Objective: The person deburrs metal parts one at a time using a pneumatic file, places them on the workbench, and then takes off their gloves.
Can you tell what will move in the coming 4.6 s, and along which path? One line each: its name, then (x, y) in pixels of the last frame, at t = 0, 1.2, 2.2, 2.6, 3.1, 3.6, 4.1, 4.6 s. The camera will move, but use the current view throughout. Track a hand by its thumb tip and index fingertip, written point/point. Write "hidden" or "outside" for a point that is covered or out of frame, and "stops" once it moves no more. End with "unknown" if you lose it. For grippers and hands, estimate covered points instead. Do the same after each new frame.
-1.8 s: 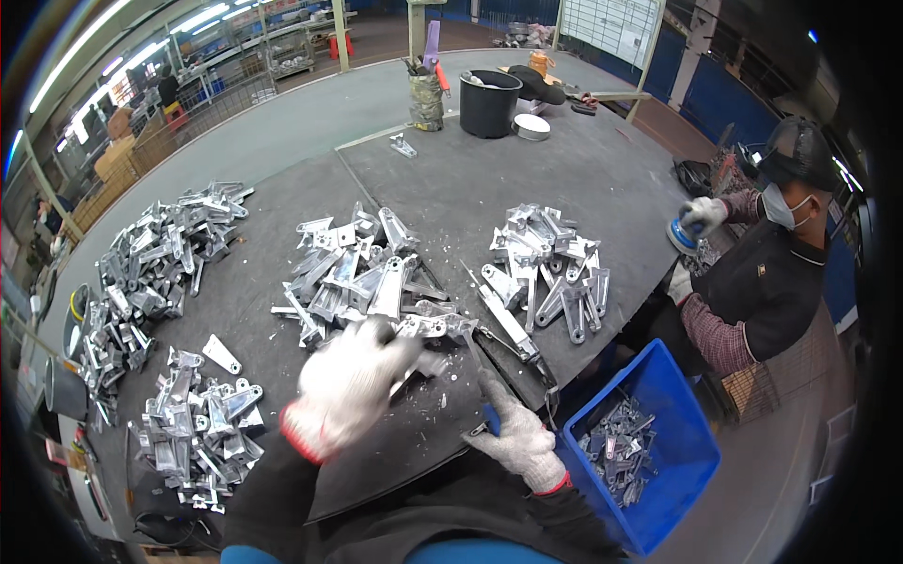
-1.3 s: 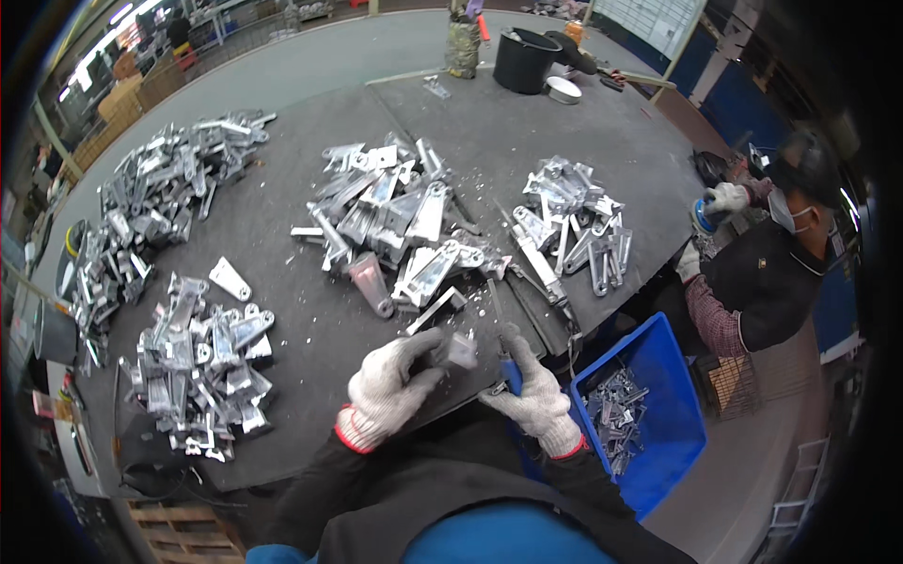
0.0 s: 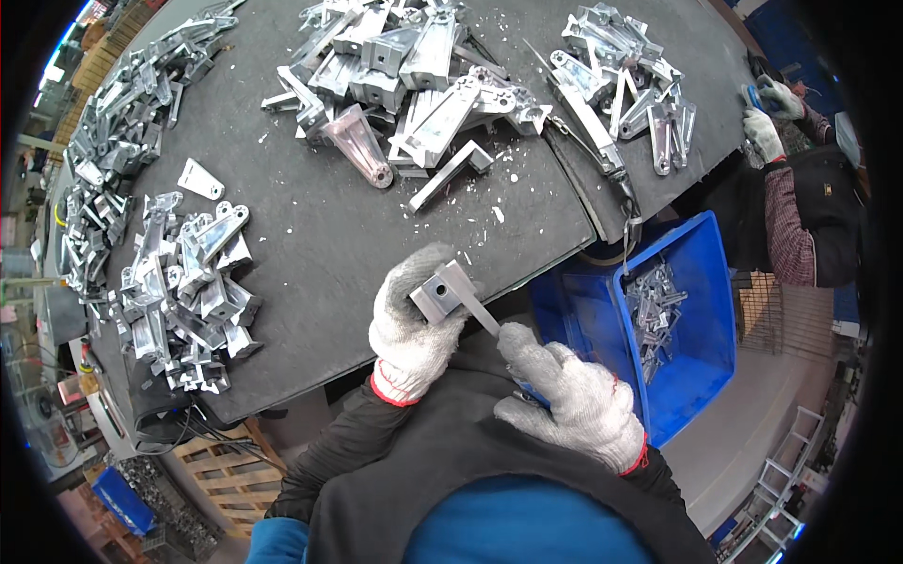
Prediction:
blue pneumatic file: (525, 367) (514, 391) (546, 322) (552, 313) (531, 365) (525, 398) (536, 372) (546, 333)
metal bracket with hole: (440, 292) (443, 291) (454, 269) (446, 277) (428, 281) (426, 283) (429, 280) (433, 266)
left hand: (473, 303)/(436, 256) (471, 303)/(431, 259) (477, 284)/(443, 243) (474, 287)/(434, 242) (464, 295)/(423, 248) (462, 292)/(421, 250) (465, 289)/(424, 247) (469, 278)/(430, 238)
right hand: (500, 413)/(503, 332) (501, 446)/(483, 340) (554, 356)/(514, 320) (535, 365)/(515, 313) (507, 410)/(494, 358) (512, 450)/(490, 362) (513, 416)/(505, 352) (533, 364)/(509, 336)

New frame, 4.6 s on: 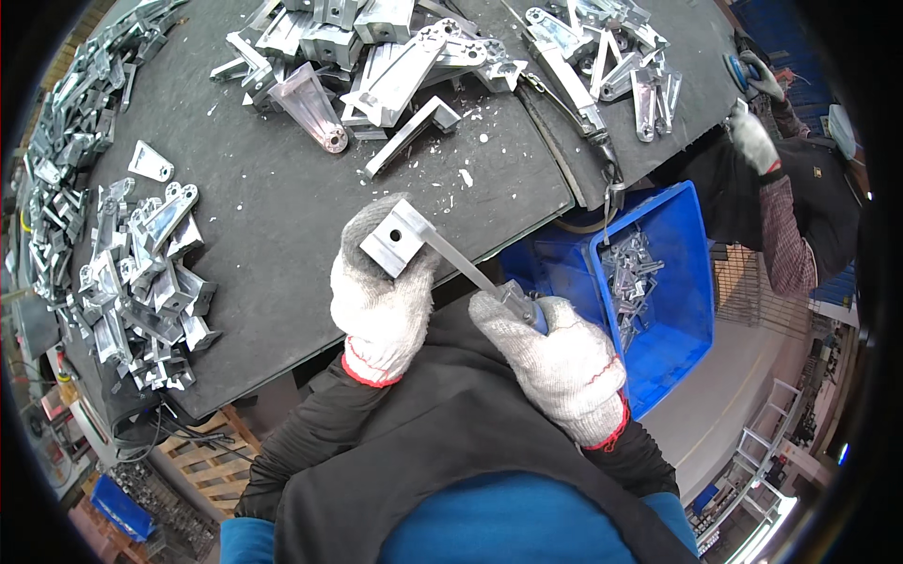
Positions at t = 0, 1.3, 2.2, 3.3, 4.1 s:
blue pneumatic file: (522, 307) (498, 121) (496, 110) (511, 116) (518, 112)
metal bracket with hole: (395, 237) hidden (656, 246) (631, 228) (647, 239)
left hand: (435, 249)/(391, 206) (529, 208)/(527, 174) (518, 221)/(555, 181) (537, 234)/(573, 178) (548, 231)/(592, 177)
right hand: (509, 341)/(482, 311) (647, 247)/(657, 251) (660, 210)/(685, 191) (622, 192)/(638, 159) (642, 203)/(654, 175)

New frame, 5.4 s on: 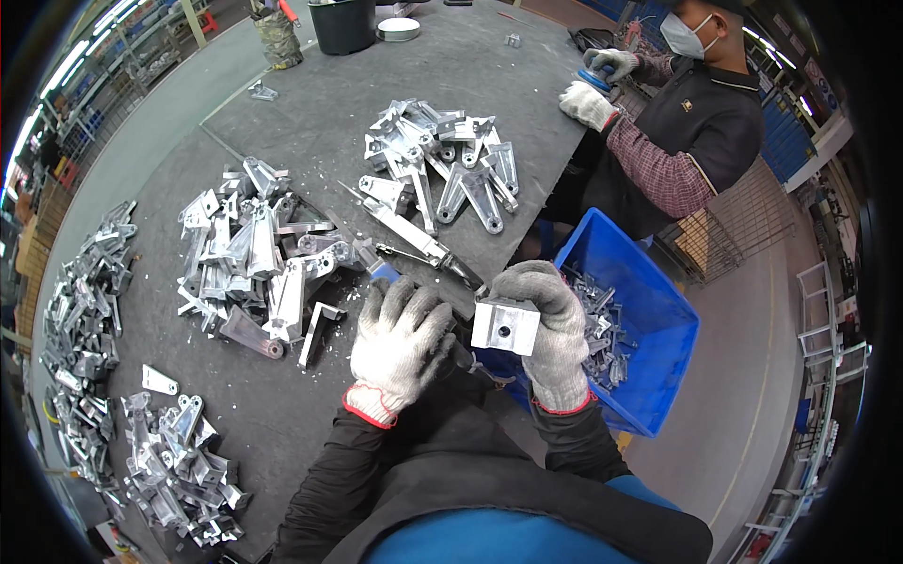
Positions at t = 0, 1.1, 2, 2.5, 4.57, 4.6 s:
blue pneumatic file: hidden (399, 288) (424, 415) (416, 455) (430, 396) (431, 395)
metal bracket with hole: hidden hidden (321, 401) (340, 423) (347, 397) (346, 397)
right hand: (498, 308)/(502, 288) (486, 307)/(488, 269) (457, 481)/(422, 359) (447, 482)/(398, 427) (453, 429)/(412, 412) (455, 426)/(415, 411)

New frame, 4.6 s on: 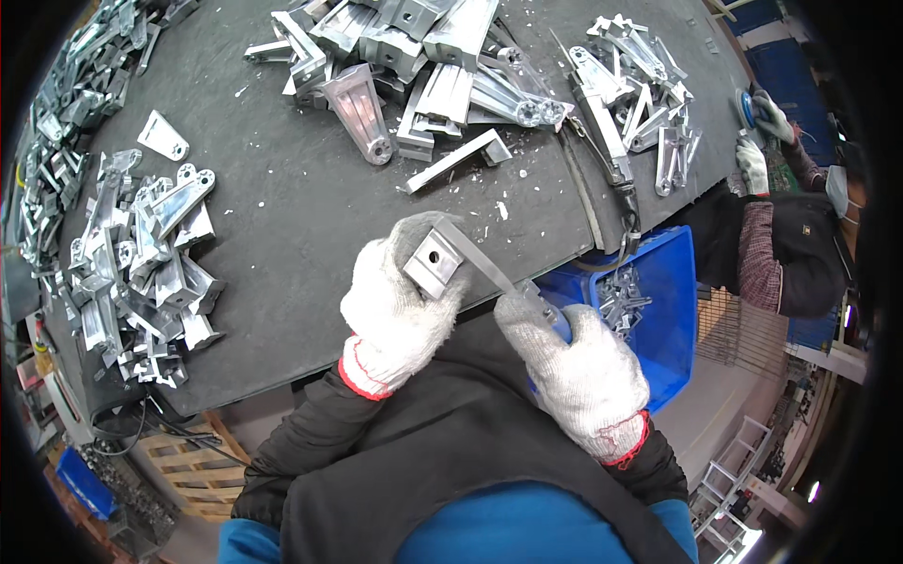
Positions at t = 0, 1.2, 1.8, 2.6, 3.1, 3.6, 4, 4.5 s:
blue pneumatic file: (545, 312) (525, 342) (530, 332) (513, 383) (508, 387) (516, 374) (535, 333) (537, 322)
metal bracket with hole: (433, 259) (419, 268) (415, 251) (382, 277) (389, 280) (385, 271) (396, 255) (395, 254)
left hand: (466, 272)/(437, 219) (461, 271)/(437, 230) (447, 265)/(427, 228) (445, 277)/(415, 235) (452, 277)/(425, 235) (455, 270)/(424, 232) (451, 260)/(429, 224) (440, 258)/(420, 222)
right hand: (538, 356)/(509, 318) (515, 377)/(500, 319) (517, 376)/(502, 315) (507, 422)/(486, 362) (507, 428)/(485, 356) (506, 414)/(490, 353) (520, 362)/(488, 339) (520, 356)/(503, 337)

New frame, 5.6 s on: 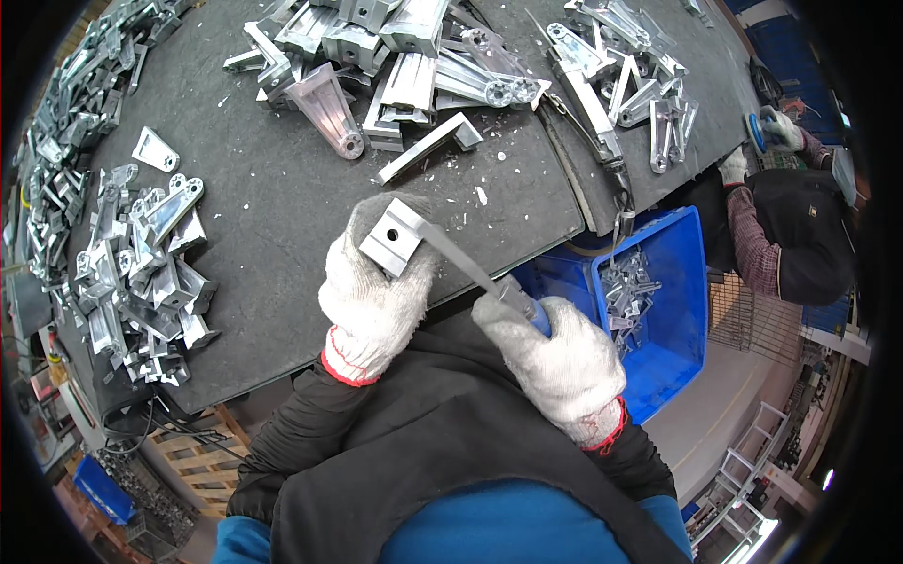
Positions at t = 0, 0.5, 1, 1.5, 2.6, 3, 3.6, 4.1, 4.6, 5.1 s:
blue pneumatic file: (526, 309) (550, 285) (530, 212) (537, 204) (512, 315) (485, 359) (483, 394) (484, 395) (730, 336) (511, 312)
metal bracket with hole: (394, 235) (355, 285) (690, 2) stops
metal bracket with hole: hidden hidden hidden hidden (352, 270) (388, 296) (389, 309) (389, 307) (373, 292) (402, 273)
left hand: (431, 247)/(402, 205) (432, 278)/(410, 235) (619, 122)/(583, 40) (482, 22)/outside (379, 265)/(346, 214) (401, 285)/(398, 248) (408, 300)/(401, 254) (404, 297)/(402, 253) (392, 277)/(386, 243) (405, 262)/(396, 226)
right hand: (509, 339)/(494, 315) (511, 332)/(539, 229) (511, 243)/(533, 151) (509, 243)/(537, 153) (490, 364)/(515, 252) (477, 398)/(458, 321) (489, 439)/(458, 348) (483, 438)/(459, 350) (631, 388)/(772, 195) (517, 362)/(471, 304)

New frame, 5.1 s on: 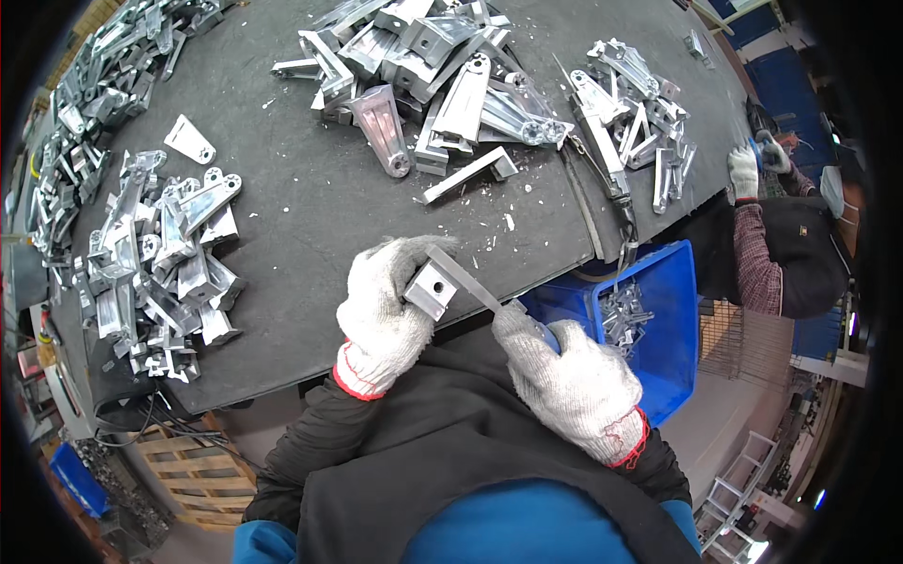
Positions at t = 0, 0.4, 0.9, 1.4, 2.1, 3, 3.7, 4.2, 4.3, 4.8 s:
blue pneumatic file: (531, 326) (538, 324) (526, 363) (534, 355) (522, 365) (514, 396) (533, 343) (534, 326) (536, 324) (522, 316)
metal bracket with hole: (435, 286) (442, 283) (430, 291) (422, 287) (417, 283) (415, 285) (428, 274) (425, 269) (423, 267) (405, 255)
left hand: (439, 276)/(432, 242) (447, 275)/(454, 247) (441, 286)/(426, 248) (429, 277)/(425, 246) (423, 275)/(425, 243) (427, 279)/(423, 245) (434, 269)/(432, 238) (430, 268)/(435, 241) (423, 264)/(427, 235) (415, 263)/(402, 225)
right hand: (533, 373)/(497, 317) (538, 365)/(506, 333) (522, 406)/(501, 336) (521, 399)/(506, 333) (518, 402)/(493, 360) (514, 430)/(486, 362) (518, 376)/(496, 352) (523, 359)/(497, 330) (522, 357)/(496, 328) (507, 347)/(493, 310)

